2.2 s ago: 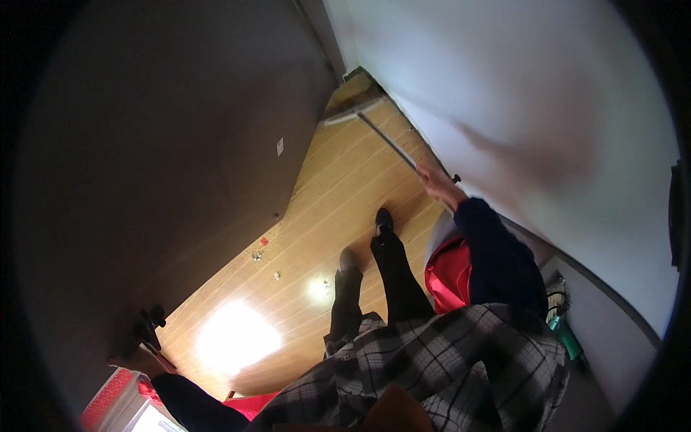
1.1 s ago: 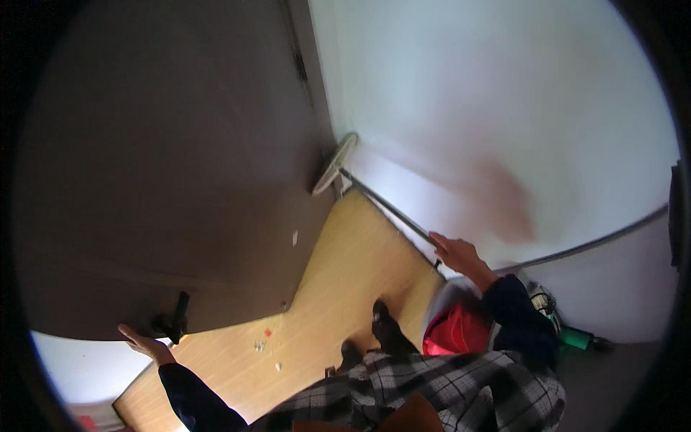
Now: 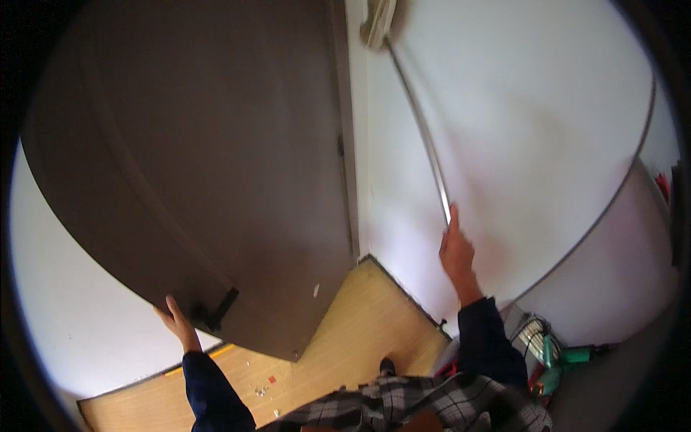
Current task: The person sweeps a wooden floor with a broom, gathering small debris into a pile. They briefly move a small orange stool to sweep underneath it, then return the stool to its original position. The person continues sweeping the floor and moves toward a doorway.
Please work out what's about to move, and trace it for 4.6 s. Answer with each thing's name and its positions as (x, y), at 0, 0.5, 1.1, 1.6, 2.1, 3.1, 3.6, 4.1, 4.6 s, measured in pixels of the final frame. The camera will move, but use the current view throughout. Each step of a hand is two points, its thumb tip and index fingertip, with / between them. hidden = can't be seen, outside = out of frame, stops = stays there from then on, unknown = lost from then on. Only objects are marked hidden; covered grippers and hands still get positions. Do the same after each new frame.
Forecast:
white broom with metal handle: (412, 103) (396, 239) (378, 310) (387, 300) (387, 290) (375, 291) (388, 306) (388, 304) (390, 314)
dark brown door with black handle: (211, 157) (194, 121) (216, 225) (232, 242) (240, 239) (242, 249) (243, 248) (242, 249) (248, 254)
left hand: (168, 299)/(156, 295) (165, 310)/(154, 313) (145, 325)/(138, 328) (136, 327)/(134, 327) (134, 327)/(133, 324) (128, 329)/(126, 326) (126, 331)/(125, 327) (123, 332)/(123, 328) (129, 323)/(126, 318)
right hand: (446, 235)/(457, 207) (429, 328)/(435, 306) (409, 344)/(406, 336) (420, 319)/(416, 316) (414, 320)/(410, 318) (411, 322)/(407, 315) (428, 328)/(424, 324) (422, 327)/(416, 326) (416, 345)/(414, 343)

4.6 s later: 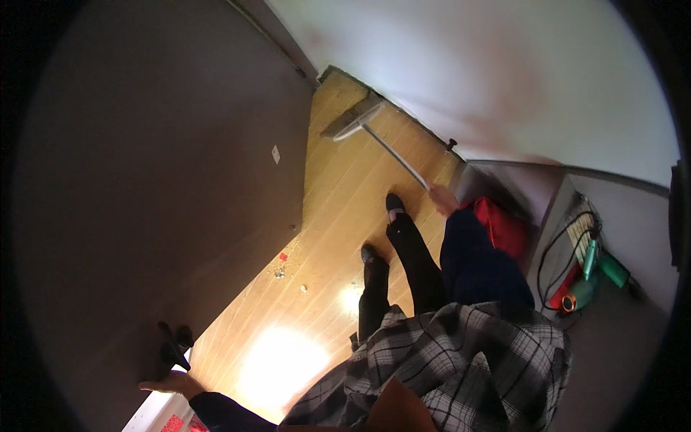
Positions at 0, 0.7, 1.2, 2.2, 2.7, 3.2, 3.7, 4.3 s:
white broom with metal handle: (387, 148) (409, 203) (435, 212) (437, 294) (439, 341) (415, 353) (345, 350) (327, 348)
dark brown door with black handle: (167, 173) (161, 199) (163, 228) (226, 304) (400, 302) (312, 309) stops
left hand: (136, 385)/(132, 363) (155, 373)/(148, 362) (205, 402)/(179, 396) (391, 405)/outside (411, 394)/(418, 410) (394, 402)/(390, 391) (385, 407)/(373, 405) (397, 376)/(383, 375)
right hand: (430, 190)/(426, 185) (427, 256)/(424, 243) (445, 263)/(442, 254) (443, 334)/(445, 322) (438, 367)/(434, 367) (388, 344)/(391, 340) (361, 330)/(358, 323) (366, 353)/(352, 332)

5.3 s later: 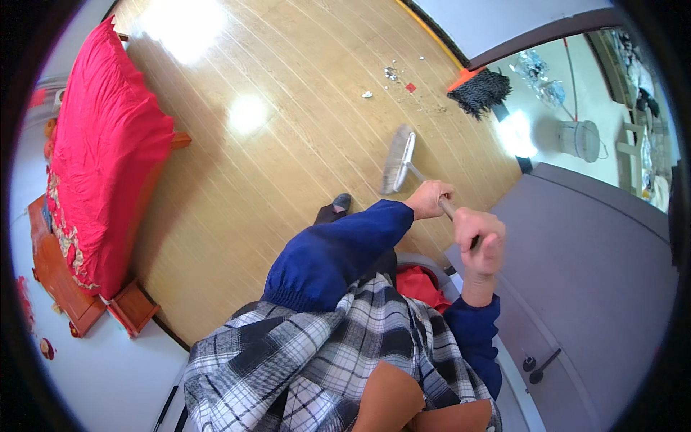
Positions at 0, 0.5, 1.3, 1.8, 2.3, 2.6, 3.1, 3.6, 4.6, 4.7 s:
white broom with metal handle: (420, 176) (395, 127) (534, 153) (485, 207) (451, 224) (452, 219) (476, 194) (480, 199) (521, 115) (526, 105)
string mop with yellow handle and orange head: (453, 60) (453, 60) (453, 60) (453, 60) (452, 62) (446, 64) (487, 71) (457, 16) outside outside
left hand: (448, 208)/(445, 202) (419, 165)/(412, 161) (446, 120)/(448, 109) (422, 66)/(424, 61) (430, 55)/(439, 50) (430, 55)/(436, 53) (466, 68)/(465, 62) (425, 12)/(426, 8) outside outside
right hand: (500, 245)/(469, 253) (523, 202)/(479, 212) (575, 195)/(567, 204) (506, 248)/(503, 249) (481, 282)/(477, 281) (485, 271)/(480, 272) (487, 232)/(481, 230) (486, 220)/(483, 221) (548, 131)/(540, 133) (554, 121)/(546, 123)

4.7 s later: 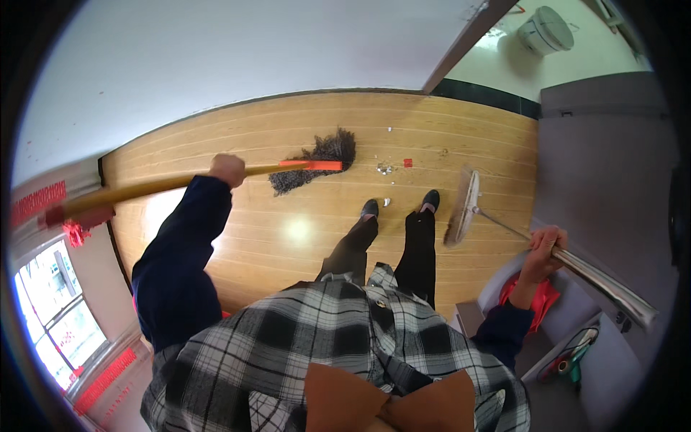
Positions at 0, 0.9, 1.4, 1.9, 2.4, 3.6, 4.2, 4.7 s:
white broom with metal handle: (518, 233) (378, 177) (368, 182) (377, 176) (443, 181) (496, 174) (525, 156) (534, 218)
string mop with yellow handle and orange head: (259, 170) (246, 150) (241, 109) (270, 139) stops
left hand: (242, 173)/(233, 173) (236, 128)/(234, 132) (272, 127)/(280, 98) (377, 176)/(377, 169) (469, 190)/(470, 185) (505, 195)/(508, 188) (523, 198)/(533, 189) (535, 211)/(526, 207)
right hand: (550, 229)/(543, 237) (388, 181)/(389, 188) (378, 191)/(382, 197) (385, 193)/(395, 186) (491, 201)/(493, 213) (533, 222)/(542, 235) (544, 190)/(548, 200) (503, 197)/(504, 205)

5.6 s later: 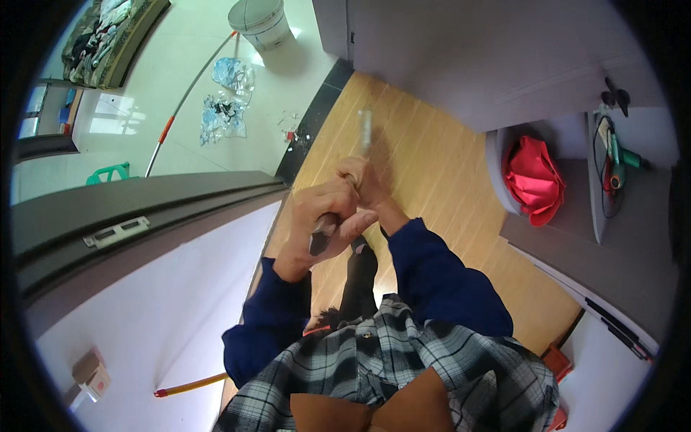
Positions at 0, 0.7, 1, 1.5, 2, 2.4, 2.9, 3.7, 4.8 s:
white broom with metal handle: (354, 176) (304, 59) (333, 48) (279, 19) (281, 7) (283, 15) (284, 17) (296, 23) (309, 42)
left hand: (375, 215)/(343, 219) (328, 60)/(298, 67) (284, 55)/(281, 64) (224, 21)/(224, 34) outside/(262, 6) (279, 6)/(282, 9) (246, 30)/(263, 45) (298, 43)/(300, 57) (306, 57)/(307, 65)
right hand: (328, 181)/(346, 180) (273, 104)/(289, 104) (301, 92)/(308, 87) (255, 73)/(264, 68) (287, 61)/(286, 55) (298, 64)/(297, 58) (299, 71)/(298, 67) (323, 79)/(316, 73) (328, 96)/(325, 89)

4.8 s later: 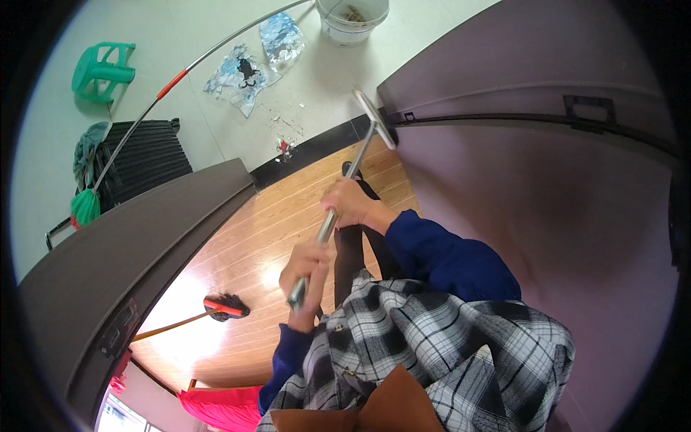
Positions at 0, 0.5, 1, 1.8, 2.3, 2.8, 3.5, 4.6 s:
white broom with metal handle: (353, 170) (354, 173) (322, 168) (285, 278) (275, 262) (287, 221) (272, 161) (241, 81)
left hand: (326, 261)/(322, 270) (331, 254)/(321, 259) (373, 246)/(352, 204) (316, 240)/(306, 235) (324, 226)/(312, 217) (334, 194)/(326, 183) (319, 130)/(308, 129) (298, 62)/(286, 56)
right hand: (331, 217)/(333, 210) (328, 208)/(333, 205) (337, 183)/(347, 182) (295, 252)/(303, 259) (297, 273)/(314, 271) (317, 202)/(335, 210) (294, 152)/(308, 146) (277, 42)/(295, 31)

